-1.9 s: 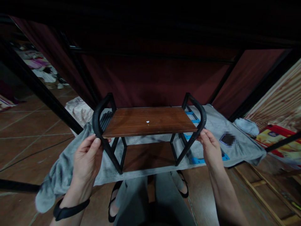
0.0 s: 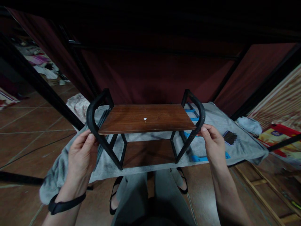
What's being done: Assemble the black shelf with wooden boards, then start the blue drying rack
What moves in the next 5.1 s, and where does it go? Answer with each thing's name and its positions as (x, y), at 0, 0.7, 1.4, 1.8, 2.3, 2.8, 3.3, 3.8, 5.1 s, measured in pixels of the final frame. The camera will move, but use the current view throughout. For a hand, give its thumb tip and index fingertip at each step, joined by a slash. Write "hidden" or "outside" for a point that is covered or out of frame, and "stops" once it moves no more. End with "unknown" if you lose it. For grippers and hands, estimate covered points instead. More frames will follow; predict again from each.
left hand: (95, 135)/(91, 130) (99, 145)/(101, 140) (117, 161)/(116, 158) (120, 165)/(119, 166) (121, 165)/(117, 170) stops
right hand: (204, 129)/(199, 127) (199, 135)/(193, 136) (192, 142)/(188, 143) (179, 158)/(180, 160) (179, 160)/(179, 162) stops

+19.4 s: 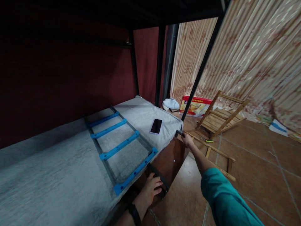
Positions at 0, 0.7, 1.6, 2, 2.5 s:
left hand: (161, 177)/(158, 174) (156, 187)/(152, 181) unknown
right hand: (182, 137)/(182, 134) (185, 140)/(188, 133) (190, 158)/(188, 157) (151, 160)/(148, 157) (143, 150)/(147, 144)

